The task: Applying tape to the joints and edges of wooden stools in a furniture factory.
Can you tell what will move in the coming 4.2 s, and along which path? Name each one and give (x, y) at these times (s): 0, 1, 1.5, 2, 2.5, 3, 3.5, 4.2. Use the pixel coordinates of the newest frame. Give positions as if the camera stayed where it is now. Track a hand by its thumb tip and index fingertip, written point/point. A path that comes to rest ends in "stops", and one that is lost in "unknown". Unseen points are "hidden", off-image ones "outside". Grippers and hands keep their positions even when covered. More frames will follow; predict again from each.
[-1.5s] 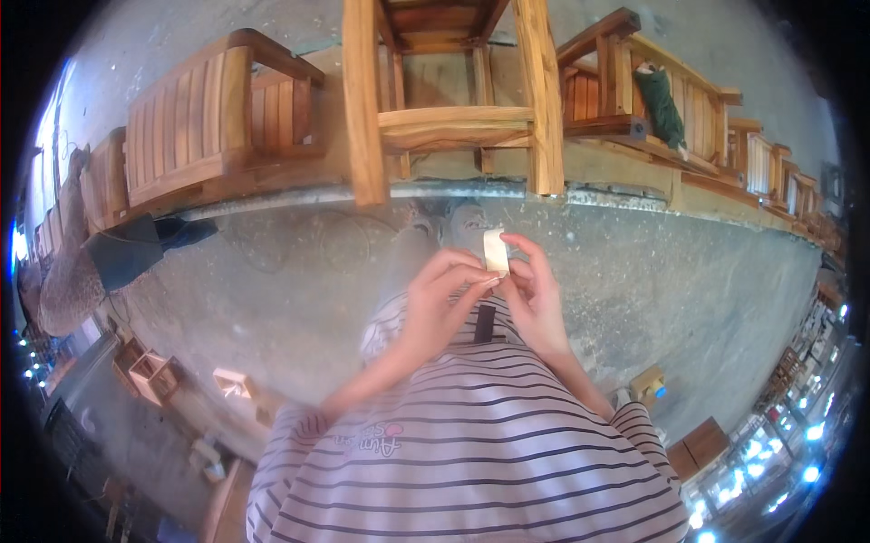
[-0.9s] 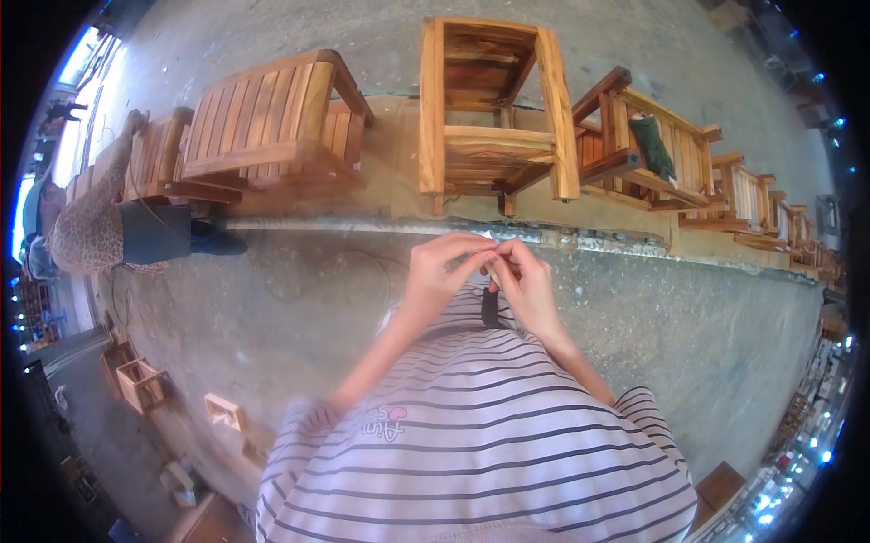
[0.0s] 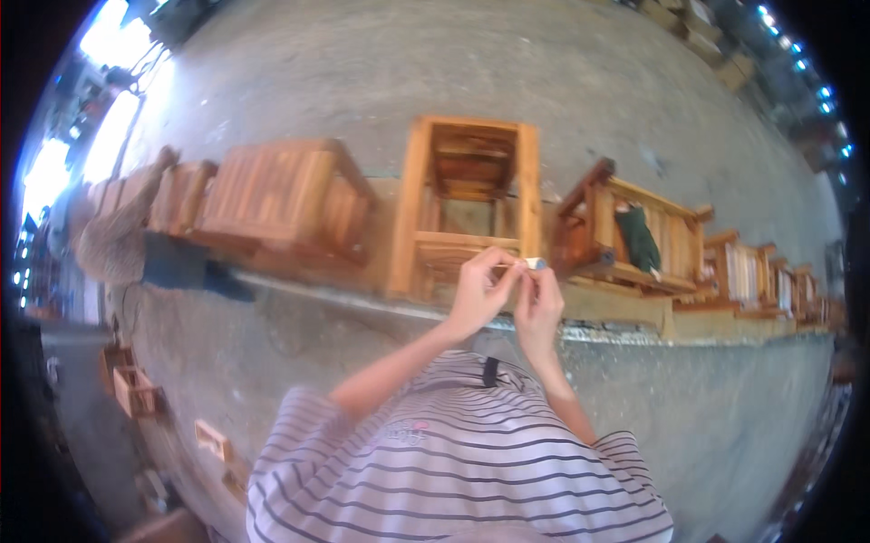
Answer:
roll of cream masking tape: (534, 270) (610, 297) (614, 302) (564, 191) (553, 152) (553, 160) (545, 198) (447, 200)
slatted wooden stool: (469, 204) (484, 208) (497, 196) (479, 184) (472, 195) (480, 197) (480, 202) (462, 191)
small piece of masking tape: (533, 262) (541, 192) (550, 184) (537, 182) (540, 198) (534, 202) (529, 205) (536, 190)
left hand: (520, 266)/(518, 265) (552, 158)/(539, 123) (552, 128)/(537, 102) (433, 154)/(422, 140) (414, 197)/(410, 188) (406, 201)/(398, 194) (401, 202)/(393, 196) (401, 209)/(417, 220)
right hand: (525, 276)/(526, 277) (611, 299)/(611, 302) (623, 299)/(621, 302) (577, 185)/(582, 181) (547, 149)/(556, 144) (547, 159)/(553, 153) (528, 186)/(542, 194) (452, 180)/(455, 186)

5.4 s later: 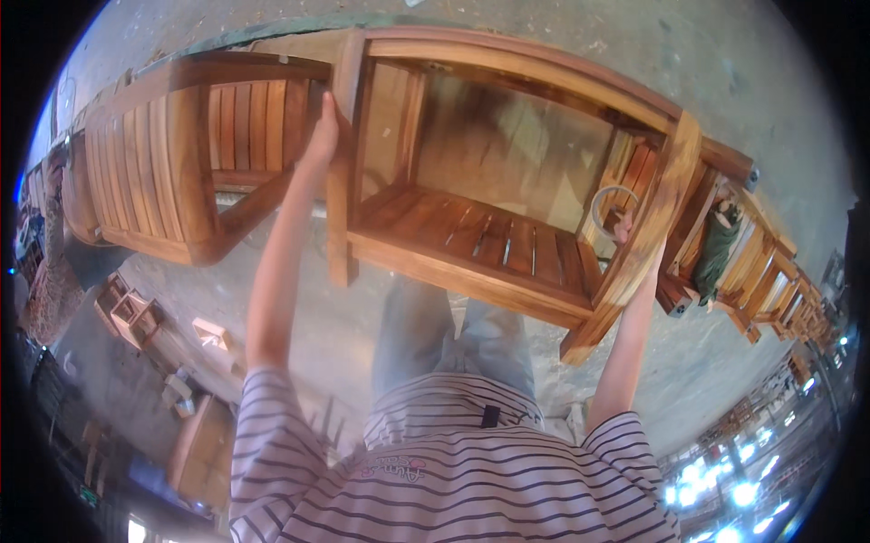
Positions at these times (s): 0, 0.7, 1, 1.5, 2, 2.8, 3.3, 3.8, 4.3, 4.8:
roll of cream masking tape: (616, 212) (629, 226) (634, 232) (515, 309) (512, 316) (532, 313) (488, 266) (417, 168) (399, 94) (403, 69)
slatted wooden stool: (496, 183) (500, 157) stops
left hand: (325, 100)/(334, 116) (296, 167)/(301, 150) (364, 351)/(376, 350) (480, 284)/(479, 258) (509, 320)/(511, 305) (532, 315)/(532, 308) (481, 259)/(477, 256) (405, 173)/(401, 169) (374, 107)/(371, 102) (378, 84)/(375, 81)
right hand: (661, 217)/(639, 209) (645, 202)/(640, 200) (635, 230)/(644, 222) (515, 321)/(516, 300) (511, 326)/(519, 292) (534, 311)/(536, 295) (491, 269)/(491, 273) (422, 194)/(420, 193) (401, 137)/(405, 128) (399, 113)/(406, 101)

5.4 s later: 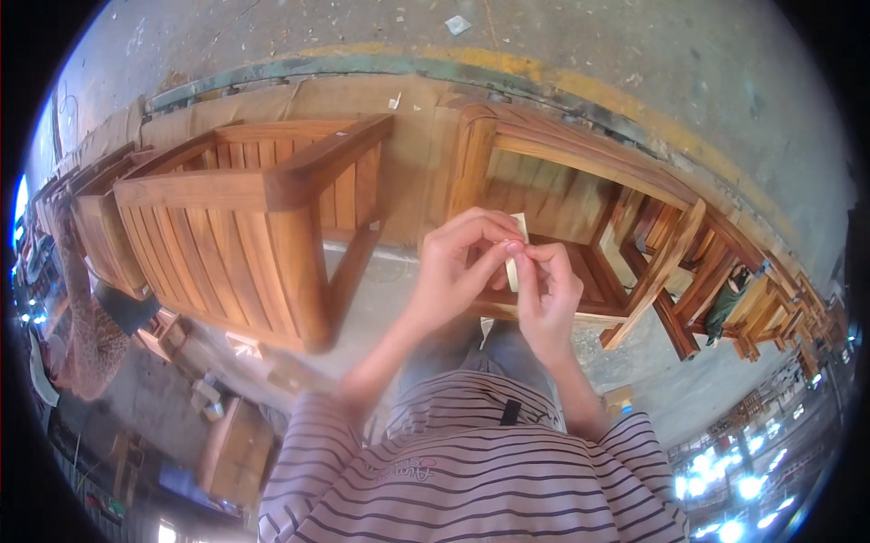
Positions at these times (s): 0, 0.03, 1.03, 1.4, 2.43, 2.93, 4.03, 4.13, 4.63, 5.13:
roll of cream masking tape: (515, 258) (515, 257) (553, 331) (625, 300) (604, 329) (600, 353) (577, 315) (583, 286) (569, 276) (573, 281)
small piece of masking tape: hidden hidden (420, 103) (568, 252) (542, 333) (548, 350) (551, 264) (477, 168) hidden hidden
left hand: (518, 253)/(519, 245) (516, 249)/(517, 244) (428, 104)/(416, 96) (569, 248)/(571, 240) (537, 300)/(549, 290) (535, 349)/(558, 337) (546, 276)/(537, 250) (480, 175)/(470, 155) (369, 107)/(369, 89) (366, 133)/(349, 108)
right hand: (518, 259)/(521, 256) (516, 257)/(520, 255) (555, 338)/(558, 329) (578, 317)/(629, 293) (548, 351)/(573, 349) (550, 351)/(593, 369) (575, 314)/(597, 286) (575, 287)/(596, 268) (557, 276)/(565, 264) (559, 280)/(567, 271)

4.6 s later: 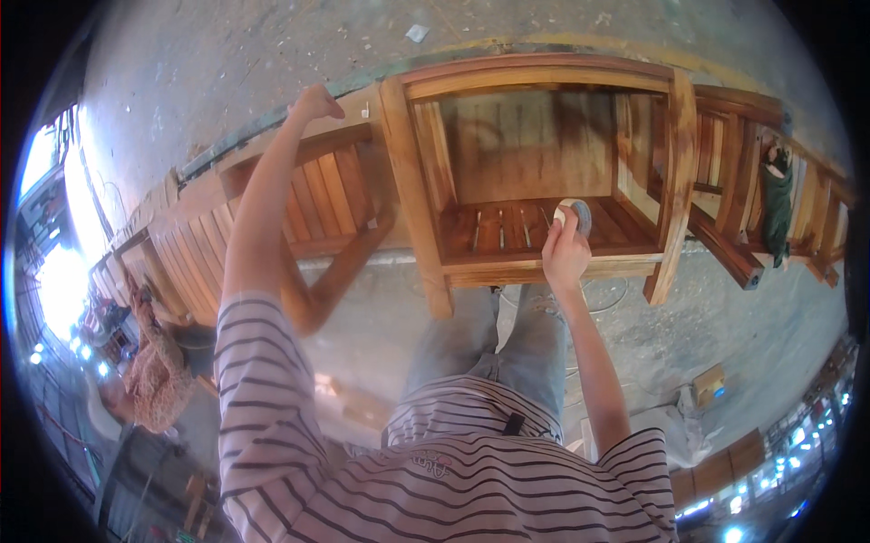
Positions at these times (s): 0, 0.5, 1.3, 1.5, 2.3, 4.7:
roll of cream masking tape: (572, 219) (579, 224) (579, 222) (574, 221) (556, 231) (153, 365)
left hand: (338, 119)/(337, 106) (337, 139)/(324, 126) (336, 137)/(322, 133) (329, 141)/(315, 133) (310, 536)/(329, 508) unknown
right hand: (558, 222)/(563, 207) (563, 228)/(568, 213) (561, 228)/(564, 213) (555, 227)/(558, 212) (534, 243)/(536, 224) (152, 366)/(153, 363)

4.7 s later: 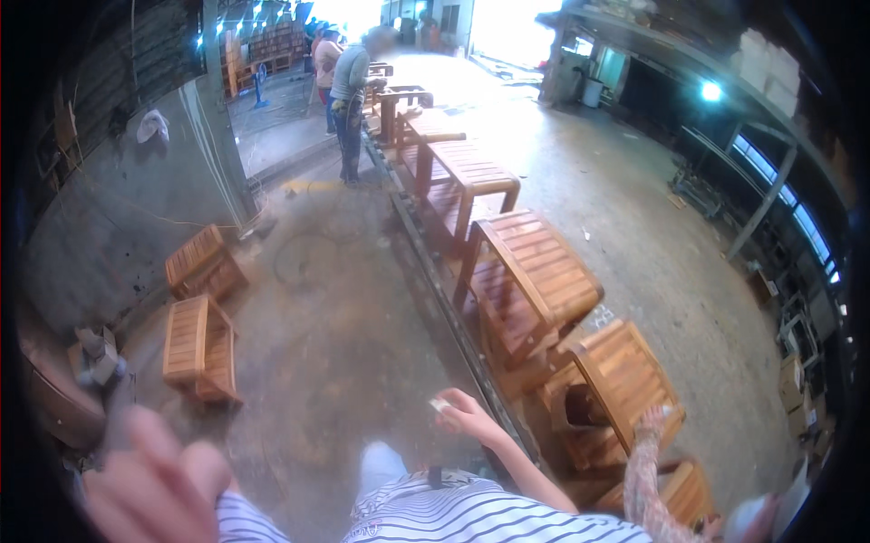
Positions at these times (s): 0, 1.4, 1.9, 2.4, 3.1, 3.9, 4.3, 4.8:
roll of cream masking tape: (442, 407) (373, 144) (368, 125) (380, 112) (422, 81) (422, 88) (415, 86) (413, 85)
flat metal knife blade: hidden (414, 107) (418, 116) (423, 104) (417, 86) (432, 72) (413, 77) (412, 79)
right hand: (444, 410)/(440, 402) (419, 115)/(420, 115) (424, 117)/(425, 117) (428, 112)/(428, 114) (421, 93)/(418, 95) (433, 84)/(434, 86) (416, 87)/(418, 84) (413, 90)/(415, 84)

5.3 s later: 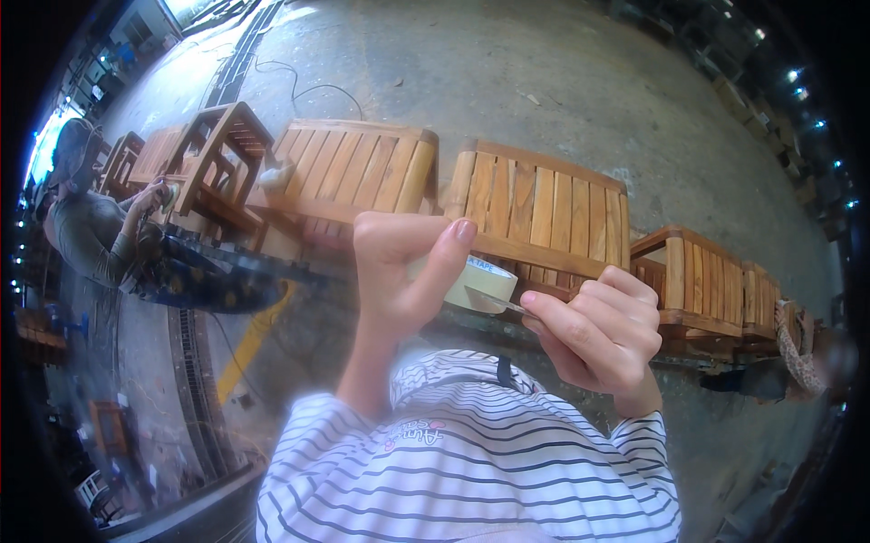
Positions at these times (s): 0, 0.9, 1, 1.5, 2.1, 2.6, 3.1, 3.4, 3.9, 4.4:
roll of cream masking tape: (469, 282) (456, 291) (457, 294) (442, 300) (434, 304) (443, 300) (479, 284) (535, 291) (492, 301) (489, 315)
flat metal knife blade: (508, 305) (507, 325) (509, 329) (522, 339) (529, 350) (540, 351) (682, 253) (647, 210) (555, 344) (550, 357)
left hand: (464, 220)/(443, 264) (439, 218)/(427, 274) (434, 221)/(427, 278) (399, 220)/(383, 285) (373, 215)/(366, 270) (384, 213)/(382, 262) (439, 204)/(443, 254) (471, 203)/(489, 257) (449, 223)/(441, 280) (446, 237)/(434, 294)
right hand: (530, 314)/(530, 294) (547, 338)/(536, 314) (547, 342)/(538, 318) (551, 348)/(544, 328) (551, 356)/(549, 335) (553, 358)/(557, 337) (657, 284)/(634, 251) (610, 236)/(594, 214) (560, 340)/(565, 334) (556, 349)/(563, 344)

